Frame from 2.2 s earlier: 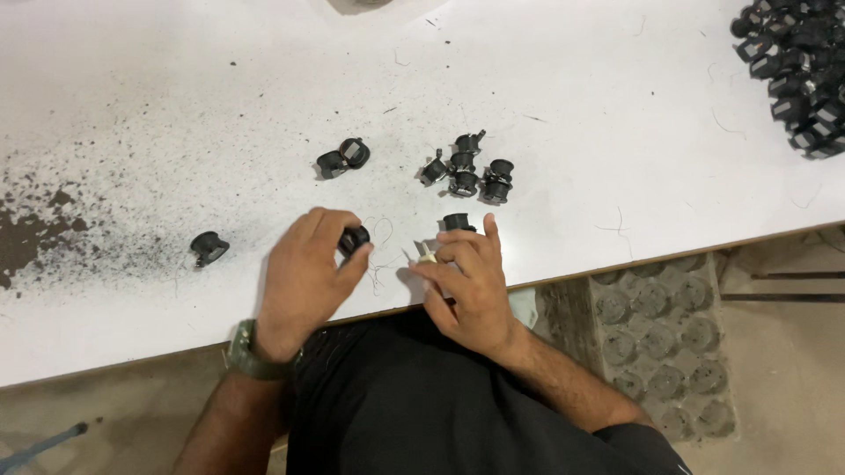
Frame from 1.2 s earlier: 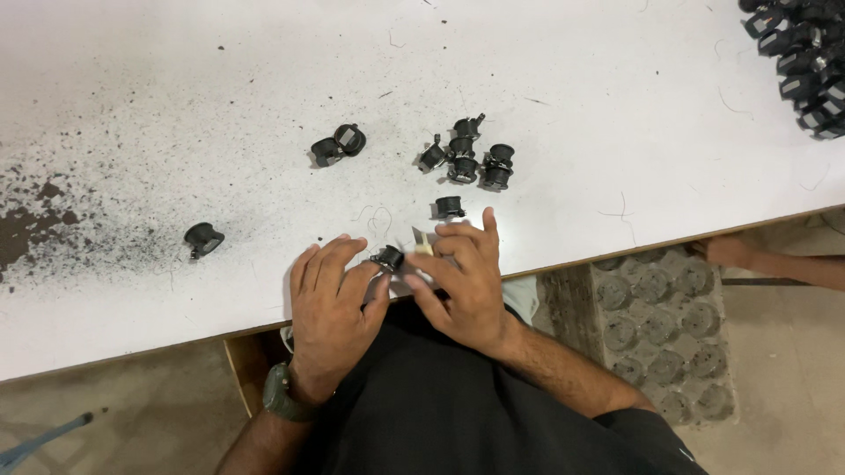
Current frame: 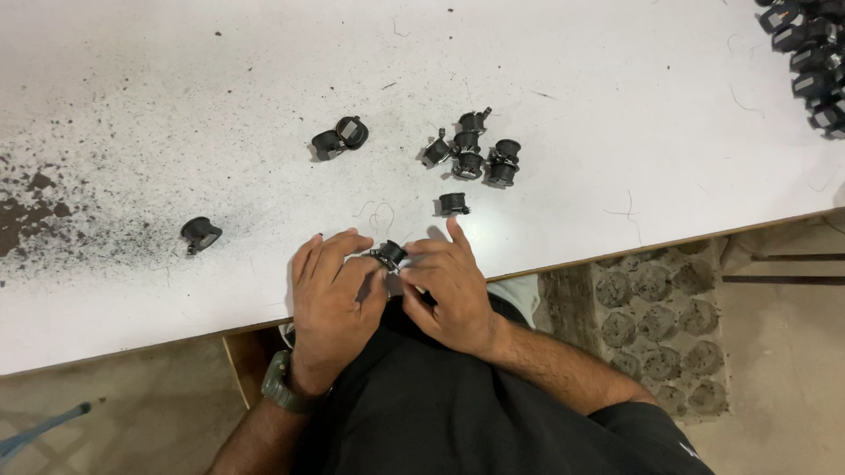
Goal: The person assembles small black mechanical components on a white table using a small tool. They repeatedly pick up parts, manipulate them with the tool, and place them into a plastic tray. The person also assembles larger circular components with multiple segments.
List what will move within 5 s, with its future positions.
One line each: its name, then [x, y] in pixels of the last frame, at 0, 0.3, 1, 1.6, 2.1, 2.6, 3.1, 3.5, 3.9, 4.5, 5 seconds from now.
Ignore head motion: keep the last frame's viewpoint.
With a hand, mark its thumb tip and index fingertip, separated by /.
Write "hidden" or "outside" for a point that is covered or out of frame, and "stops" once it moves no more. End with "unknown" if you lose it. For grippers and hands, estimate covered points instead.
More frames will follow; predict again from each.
small cream-handled blade: hidden hidden hidden [436, 264] [425, 267] hidden hidden hidden [429, 249] [423, 293] [426, 266]
small black coil bobbin: [389, 255] [388, 256] [386, 251] [407, 256] [397, 268] [395, 262] [396, 261] [391, 267] [400, 262] [407, 264] [416, 252]
left hand: [375, 272]/[375, 264] [374, 273]/[374, 267] [381, 274]/[372, 235] [373, 278]/[365, 243] [378, 283]/[381, 272] [366, 284]/[361, 276] [370, 275]/[370, 267] [379, 269]/[374, 264] [384, 275]/[375, 273] [393, 278]/[383, 279] [403, 272]/[394, 266]
right hand: [406, 283]/[407, 276] [402, 287]/[402, 283] [400, 273]/[403, 241] [417, 269]/[424, 251] [413, 281]/[411, 259] [404, 280]/[414, 253] [403, 281]/[416, 258] [404, 287]/[408, 257] [416, 280]/[418, 264] [412, 291]/[416, 284] [421, 276]/[422, 269]

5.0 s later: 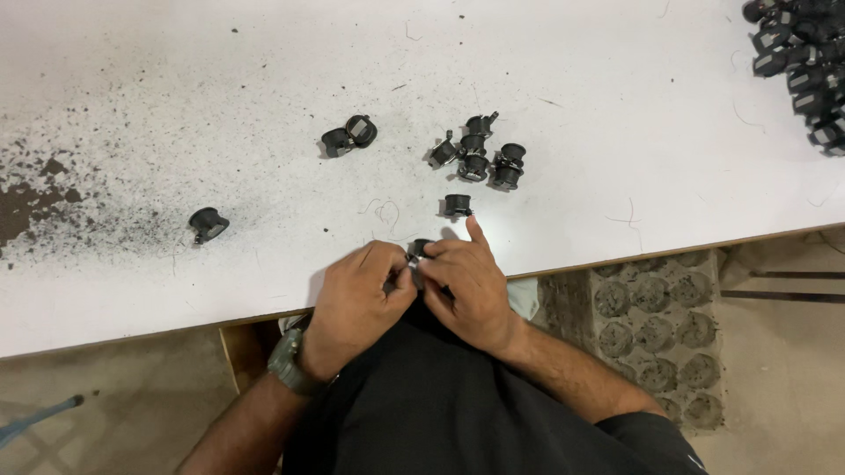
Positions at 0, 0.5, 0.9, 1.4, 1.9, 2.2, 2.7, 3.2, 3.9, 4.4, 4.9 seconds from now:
small cream-handled blade: [430, 264] [435, 238] [438, 217] [424, 227] [433, 229] [435, 229] [435, 230] [429, 275] [429, 280] hidden hidden
small black coil bobbin: [420, 251] [539, 156] stops
small black coil bobbin: [337, 142] [337, 142] [347, 175] [408, 253] [406, 250] [411, 247] [411, 247] [408, 249] stops
small black coil bobbin: [457, 205] [513, 150] stops
small black coil bobbin: [478, 125] [491, 80] stops
small black coil bobbin: [473, 144] [476, 101] stops
small black coil bobbin: [473, 166] [521, 95] [538, 85] stops
small black coil bobbin: [512, 153] [546, 120] stops
small black coil bobbin: [506, 174] [522, 124] stops
left hand: [407, 269]/[399, 262] [336, 241]/[316, 212] [355, 196]/[352, 174] [392, 275]/[405, 233] [380, 280]/[380, 268] [397, 290]/[402, 262] [399, 267]/[400, 255] [393, 266]/[390, 256] [398, 262]/[397, 259] [390, 265]/[390, 258] [386, 266]/[382, 251]
right hand: [424, 274]/[426, 266] [498, 188]/[500, 179] [450, 244]/[429, 233] [414, 274]/[419, 243] [415, 270]/[428, 246] [417, 270]/[429, 245] [412, 272]/[428, 247] [424, 283]/[426, 264] [417, 283]/[415, 270] [417, 284]/[417, 277] [420, 281]/[408, 269]

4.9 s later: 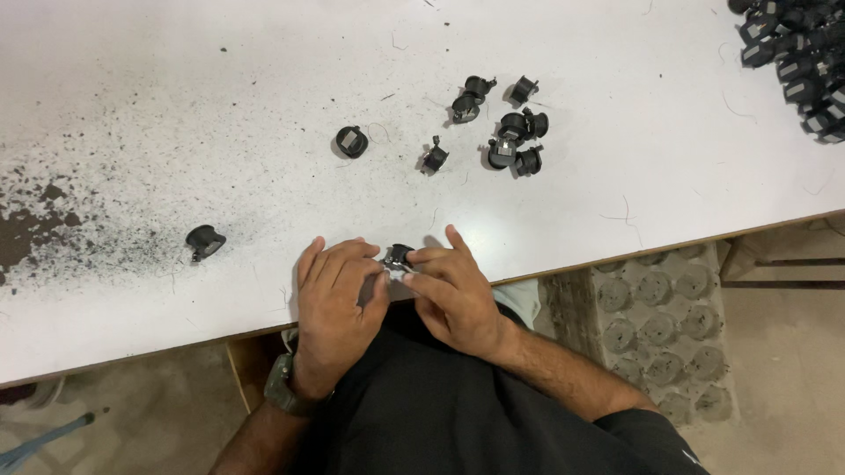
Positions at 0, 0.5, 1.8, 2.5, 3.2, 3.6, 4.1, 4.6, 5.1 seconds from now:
small cream-handled blade: hidden hidden hidden [424, 238] [420, 293] [428, 260] [439, 220] [410, 236] [411, 240]
small black coil bobbin: [399, 256] [397, 259] [397, 268] [399, 267] [401, 263] [445, 207] [472, 175] stops
small black coil bobbin: [351, 141] [351, 141] [351, 141] [351, 141] [351, 141] [351, 141] [387, 238] [395, 271] [396, 267]
left hand: [383, 275]/[378, 260] [379, 274]/[372, 271] [375, 280]/[375, 274] [380, 279]/[376, 274] [388, 276]/[383, 273] [376, 219]/[357, 200] [387, 245]/[395, 224] [388, 292]/[396, 256] [385, 280]/[386, 268]
right hand: [417, 288]/[404, 277] [403, 278]/[412, 250] [401, 288]/[414, 262] [411, 288]/[413, 255] [409, 295]/[409, 282] [452, 237]/[450, 222] [425, 263]/[428, 233] [403, 288]/[408, 251] [402, 287]/[410, 259]

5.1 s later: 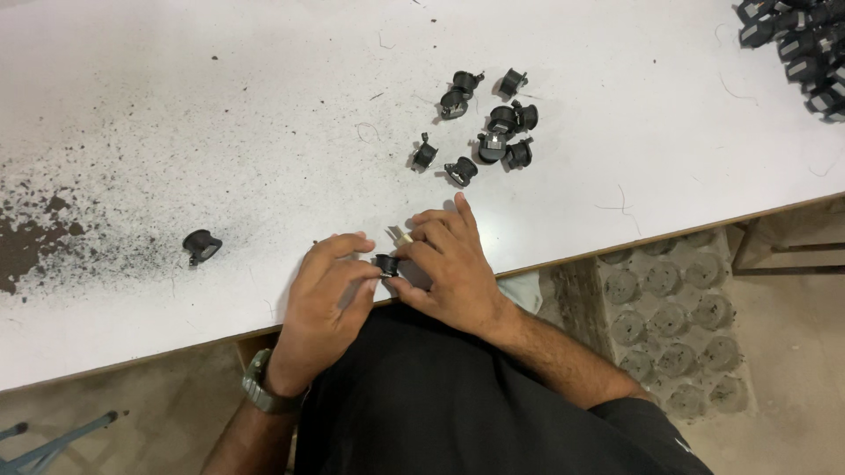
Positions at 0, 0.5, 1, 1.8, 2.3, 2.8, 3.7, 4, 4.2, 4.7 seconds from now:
small cream-handled blade: [400, 237] [400, 240] [405, 240] [405, 289] hidden hidden [401, 232] stops
left hand: [373, 278]/[374, 266] [389, 278]/[386, 266] [376, 291]/[362, 272] [370, 281]/[365, 274] [377, 276]/[373, 274] [369, 280]/[367, 277] [376, 252]/[374, 248] [364, 271]/[363, 262] [372, 280]/[365, 256] [363, 278]/[362, 269]
right hand: [393, 285]/[399, 257] [391, 284]/[400, 255] [388, 280]/[405, 255] [397, 291]/[395, 277] [396, 291]/[393, 282] [394, 292]/[392, 289] [384, 283]/[395, 251] [388, 283]/[402, 255] [388, 282]/[398, 252] [388, 285]/[392, 252]

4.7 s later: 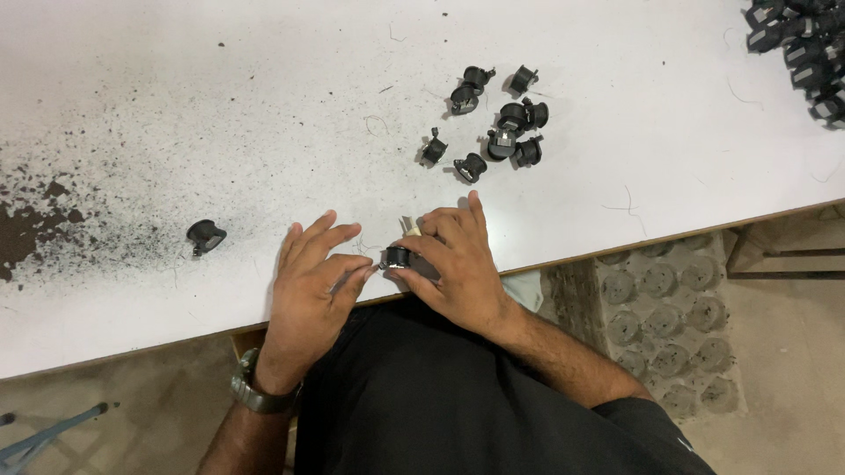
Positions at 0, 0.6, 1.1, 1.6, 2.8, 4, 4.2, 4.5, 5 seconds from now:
small cream-handled blade: [411, 228] [409, 234] [408, 236] [402, 242] [413, 289] [433, 222] [434, 225] [410, 240] [413, 239]
small black coil bobbin: [395, 257] [392, 263] [394, 263] [391, 272] [400, 264] [459, 175] stops
small black coil bobbin: [205, 236] [205, 236] [205, 236] [205, 236] [205, 236] [205, 236] [199, 238] [368, 259] [396, 266]
left hand: [370, 273]/[369, 264] [362, 287]/[359, 282] [373, 276]/[374, 265] [385, 284]/[384, 276] [382, 278]/[378, 275] [202, 304]/[163, 276] [216, 254]/[175, 222] [369, 274]/[362, 245] [374, 281]/[371, 267]
right hand: [395, 280]/[399, 247] [394, 282]/[402, 250] [393, 281]/[405, 251] [390, 289]/[397, 257] [408, 293]/[407, 285] [431, 229]/[445, 221] [435, 235]/[448, 223] [416, 271]/[405, 254] [405, 283]/[402, 253]

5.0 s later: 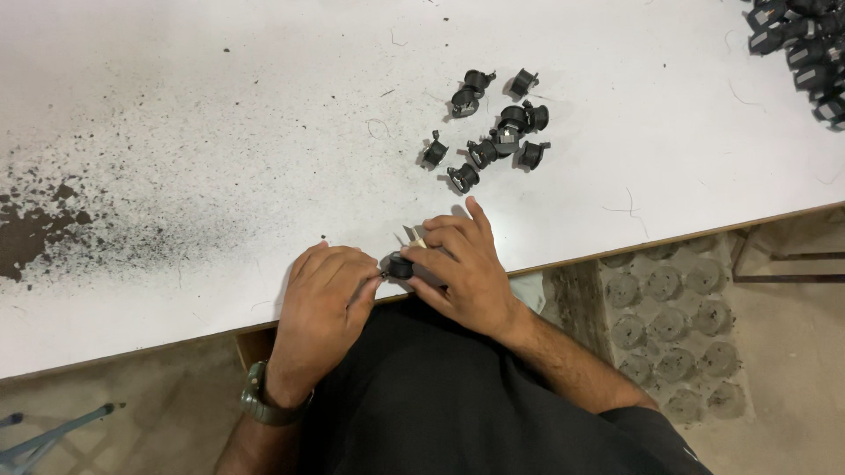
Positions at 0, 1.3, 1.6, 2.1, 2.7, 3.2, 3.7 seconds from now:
small cream-handled blade: [416, 240] [414, 241] [408, 240] [447, 185] [656, 178] [486, 234] [533, 206]
small black coil bobbin: [399, 267] outside outside hidden hidden hidden hidden
left hand: [377, 281]/[374, 268] outside outside [64, 286]/[9, 288] [555, 161]/[534, 74] [724, 22]/outside outside
right hand: [408, 284]/[404, 254] [408, 273]/[407, 251] [410, 269]/[401, 246] [450, 220]/[439, 201] [628, 196]/[649, 174] [491, 287]/[485, 242] [520, 225]/[525, 206]

